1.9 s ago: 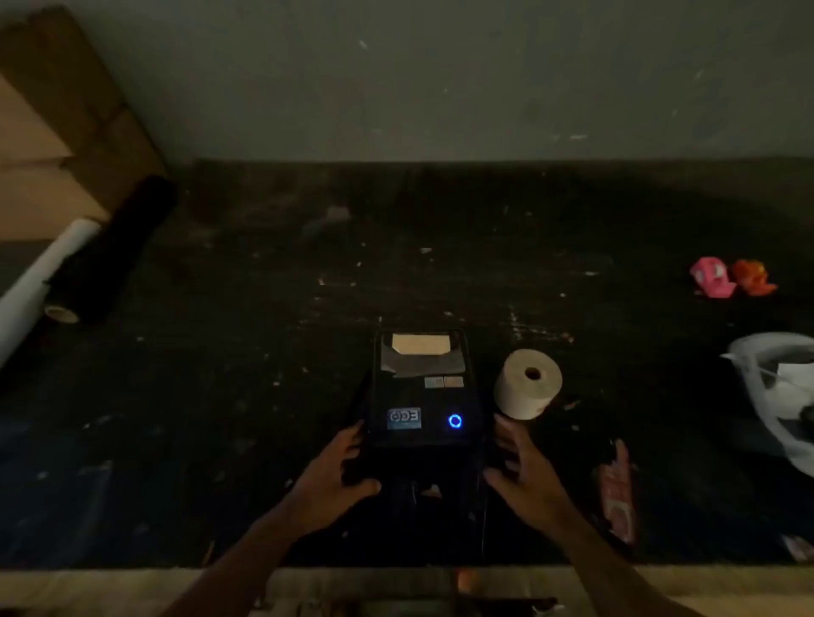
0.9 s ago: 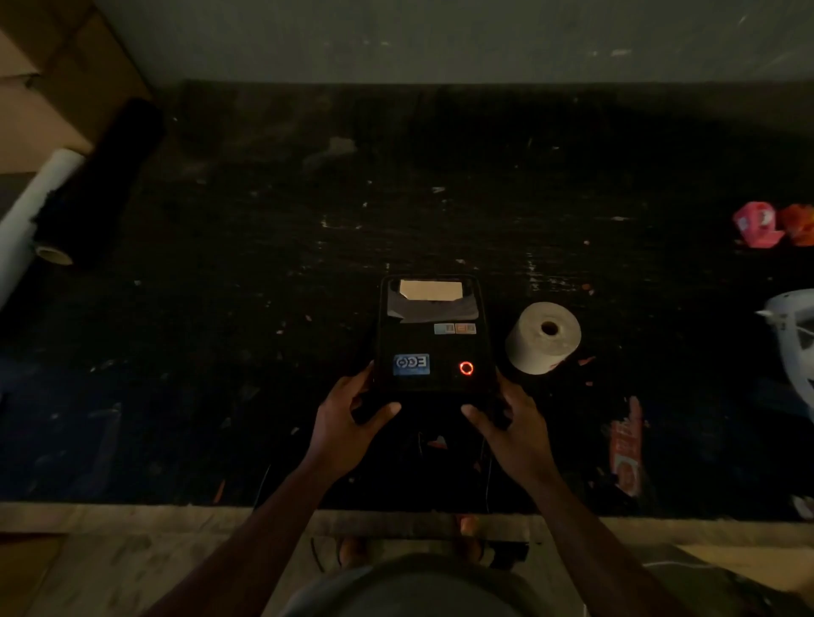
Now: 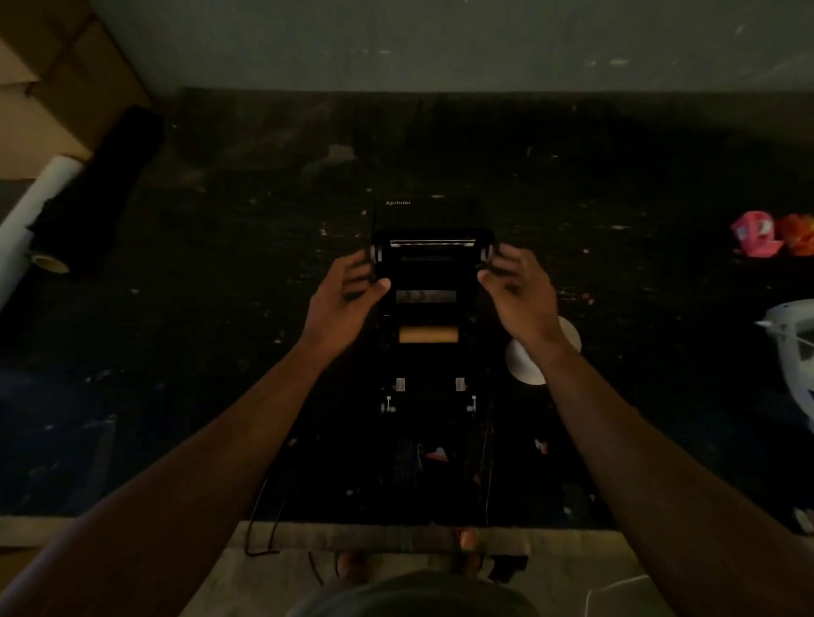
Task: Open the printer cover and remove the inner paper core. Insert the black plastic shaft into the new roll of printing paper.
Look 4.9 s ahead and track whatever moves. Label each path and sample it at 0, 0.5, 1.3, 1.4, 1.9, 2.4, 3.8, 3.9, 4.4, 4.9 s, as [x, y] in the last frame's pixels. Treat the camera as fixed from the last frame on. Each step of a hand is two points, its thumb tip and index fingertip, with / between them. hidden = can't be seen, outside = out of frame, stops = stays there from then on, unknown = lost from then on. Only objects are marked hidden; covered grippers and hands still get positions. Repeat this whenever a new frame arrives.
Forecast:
brown cardboard core: [429, 335] [428, 333] [490, 417] [503, 418] [532, 420] [542, 416] [558, 429] stops
black plastic shaft: hidden hidden hidden hidden [562, 427] [622, 442] hidden hidden hidden hidden
black plastic end disc: hidden [463, 333] [529, 422] [550, 426] [591, 437] [658, 467] hidden hidden hidden hidden
black plastic end disc: hidden [395, 334] [442, 406] [453, 407] [488, 408] [505, 399] hidden hidden hidden hidden
small orange tape piece: hidden hidden hidden hidden [566, 376] [566, 376] hidden hidden [572, 356] [572, 372]
left hand: [387, 284]/[367, 257] [397, 348]/[396, 321] [458, 412]/[459, 395] [470, 412]/[470, 394] [508, 409]/[501, 395] [525, 406]/[513, 389] [583, 369]/[548, 334] [586, 374]/[544, 343] [564, 341]/[544, 341] [543, 357]/[533, 369]
right hand: [481, 272]/[498, 250] [460, 343]/[459, 317] [530, 410]/[521, 410] [561, 412]/[557, 418] [593, 426]/[639, 414] [659, 449]/[662, 457] [604, 421]/[617, 424] [604, 421]/[619, 423] [618, 416]/[630, 418] [579, 376]/[585, 361]

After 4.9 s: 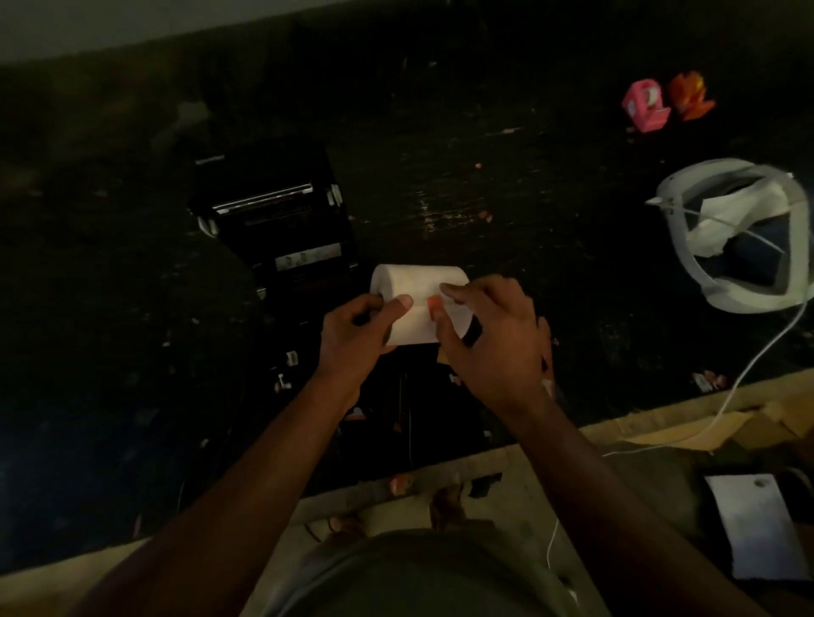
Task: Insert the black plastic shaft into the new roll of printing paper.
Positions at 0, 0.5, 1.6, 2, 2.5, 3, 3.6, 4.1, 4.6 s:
white paper roll: [420, 304] [397, 327] [405, 337] [409, 342] [405, 336] [405, 334] [353, 335] [352, 358] [351, 350]
small orange tape piece: [435, 307] [410, 340] [406, 345] [407, 341] [404, 334] [405, 333] [473, 373] [469, 361] [469, 356]
left hand: [409, 297]/[405, 311] [388, 326]/[379, 331] [379, 325]/[382, 333] [378, 324]/[386, 330] [383, 322]/[386, 330] [380, 320]/[385, 325] [323, 329]/[333, 325] [320, 357]/[330, 350] [322, 348]/[331, 342]
right hand: [439, 309]/[448, 291] [415, 334]/[422, 329] [412, 345]/[424, 334] [408, 336]/[417, 326] [409, 328]/[419, 318] [414, 323]/[422, 317] [474, 374]/[480, 367] [474, 355]/[486, 337] [499, 328]/[500, 315]

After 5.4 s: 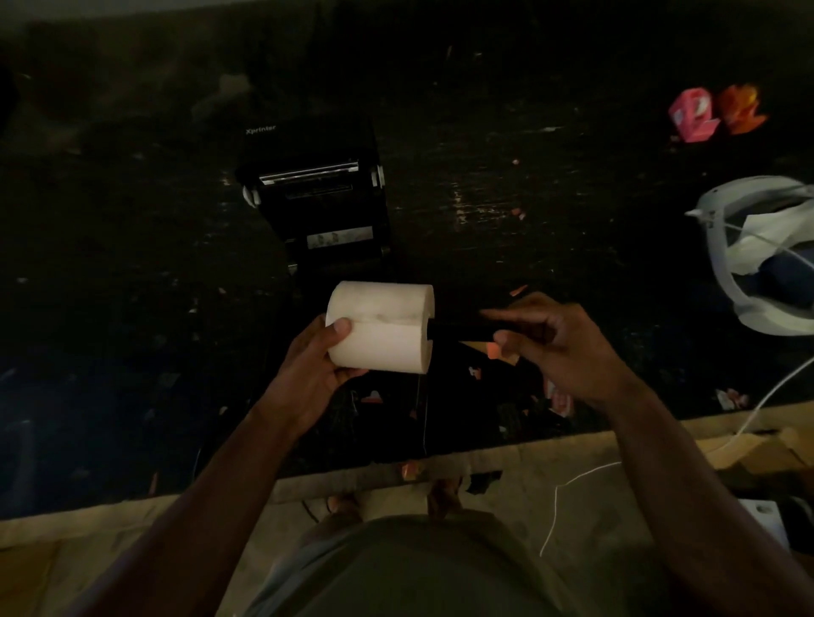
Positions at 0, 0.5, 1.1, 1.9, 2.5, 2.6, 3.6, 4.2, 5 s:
white paper roll: [380, 327] [386, 335] [383, 334] [378, 335] [388, 328] [389, 326] [385, 326] [402, 330] [505, 309]
black plastic shaft: [468, 329] [436, 334] [433, 335] hidden hidden hidden hidden hidden [459, 291]
black plastic end disc: hidden hidden [552, 343] [433, 328] [440, 324] [441, 319] [440, 323] [456, 333] hidden
left hand: [355, 325]/[358, 310] [361, 329]/[360, 322] [356, 330]/[359, 321] [350, 333]/[357, 319] [363, 321]/[357, 312] [364, 321]/[359, 312] [357, 322]/[354, 318] [376, 327]/[361, 326] [467, 300]/[444, 275]
right hand: [498, 338]/[483, 311] [449, 338]/[445, 326] [542, 343]/[559, 331] [436, 343]/[440, 316] [446, 337]/[449, 319] [447, 335]/[450, 317] [447, 332]/[450, 320] [460, 345]/[457, 327] [549, 309]/[533, 300]

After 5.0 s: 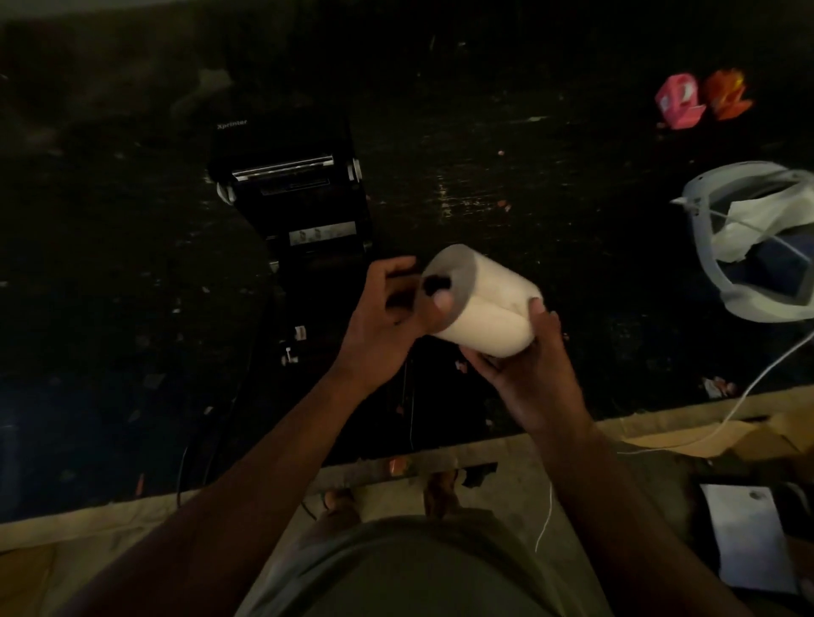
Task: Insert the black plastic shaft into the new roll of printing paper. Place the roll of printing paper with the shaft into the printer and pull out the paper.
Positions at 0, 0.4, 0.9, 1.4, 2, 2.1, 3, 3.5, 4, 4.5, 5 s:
white paper roll: [482, 302] [572, 281] [570, 303] [563, 314] [545, 315] [534, 312] [482, 321] [472, 321] [386, 324] [309, 314] [314, 270]
black plastic shaft: [436, 285] [545, 254] [540, 278] [531, 290] [509, 293] [495, 294] [435, 303] [418, 306] hidden hidden hidden
black plastic end disc: hidden hidden hidden hidden hidden hidden hidden hidden [433, 312] [351, 296] [353, 259]
black plastic end disc: hidden hidden hidden [435, 301] [445, 285] [435, 289] [435, 303] [426, 308] [336, 335] [262, 330] [274, 278]
left hand: [441, 294]/[421, 269] [432, 329]/[437, 296] [434, 329]/[431, 296] [445, 322]/[433, 290] [444, 281]/[448, 272] [430, 289]/[436, 271] [418, 309]/[430, 270] [417, 322]/[428, 276] [349, 342]/[347, 321] [287, 354]/[272, 324] [293, 295]/[272, 271]
right hand: [527, 301]/[512, 292] [626, 296]/[587, 289] [623, 318]/[588, 309] [615, 329]/[583, 318] [600, 324]/[573, 312] [587, 319]/[558, 309] [528, 322]/[519, 304] [514, 320]/[526, 303] [409, 314]/[428, 307] [333, 316]/[347, 287] [339, 281]/[354, 254]

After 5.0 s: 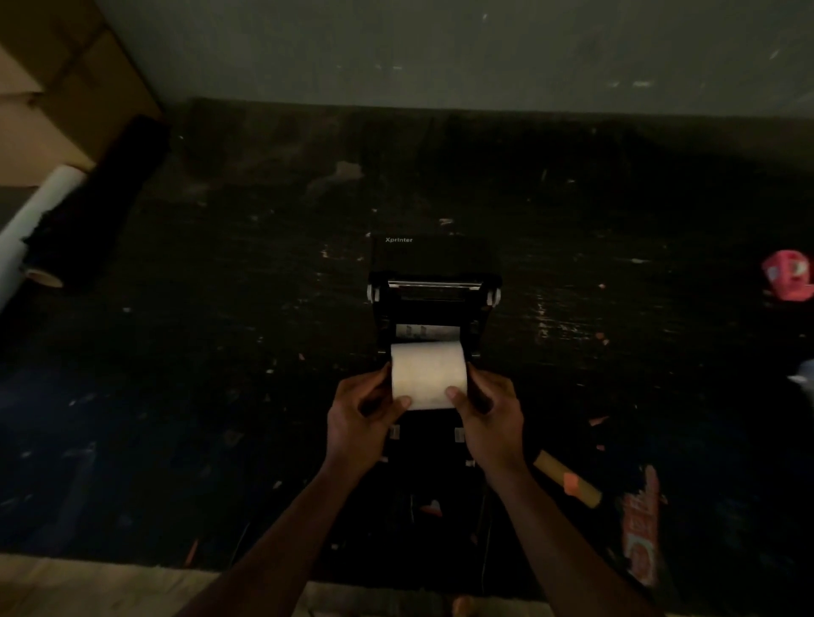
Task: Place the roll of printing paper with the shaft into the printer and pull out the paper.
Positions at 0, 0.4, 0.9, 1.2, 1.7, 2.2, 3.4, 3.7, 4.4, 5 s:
left hand: [408, 398]/[387, 366] [407, 398]/[391, 363] [400, 399]/[394, 387] [402, 404]/[394, 399] [398, 415]/[395, 409] [396, 417]/[398, 414] [396, 417]/[388, 415] [396, 419]/[387, 417] [425, 494]/[420, 454] [406, 457]/[422, 447]
right hand: [452, 392]/[467, 367] [453, 392]/[467, 369] [460, 393]/[463, 386] [457, 403]/[462, 398] [454, 414]/[459, 413] [460, 426]/[463, 424] [463, 421]/[469, 418] [437, 470]/[437, 444] [434, 488]/[434, 465] [442, 471]/[441, 462]

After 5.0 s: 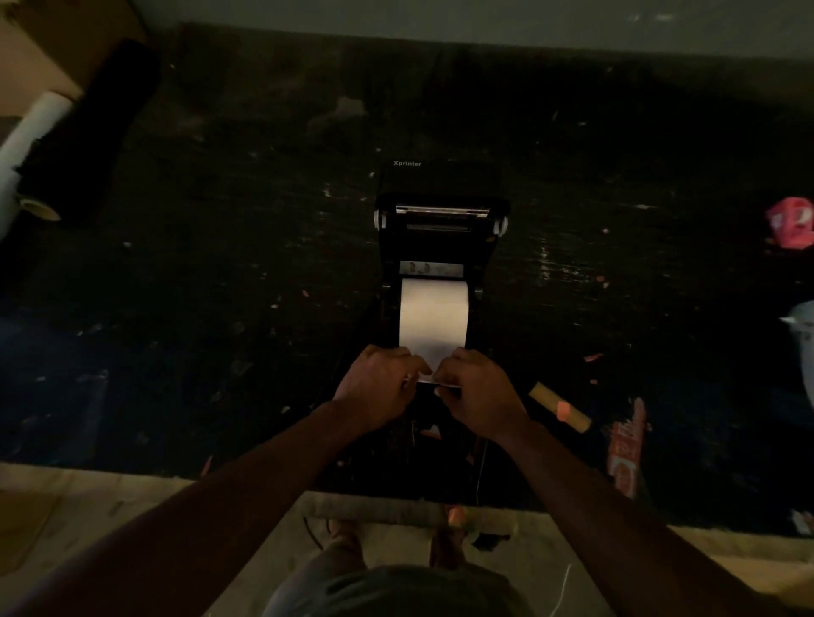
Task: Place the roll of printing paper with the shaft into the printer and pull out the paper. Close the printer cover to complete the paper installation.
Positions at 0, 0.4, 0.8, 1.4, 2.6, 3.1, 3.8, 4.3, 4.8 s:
black printer cover: [441, 212] [441, 212] [441, 212] [440, 211] [434, 329] stops
left hand: [409, 380]/[425, 373] [409, 387]/[423, 380] [409, 428]/[421, 419] [388, 184]/[384, 185] [379, 386]/[368, 348] stops
right hand: [443, 395]/[442, 386] [462, 399]/[449, 394] [451, 432]/[439, 423] [499, 169]/[515, 165] [483, 395]/[496, 368] stops

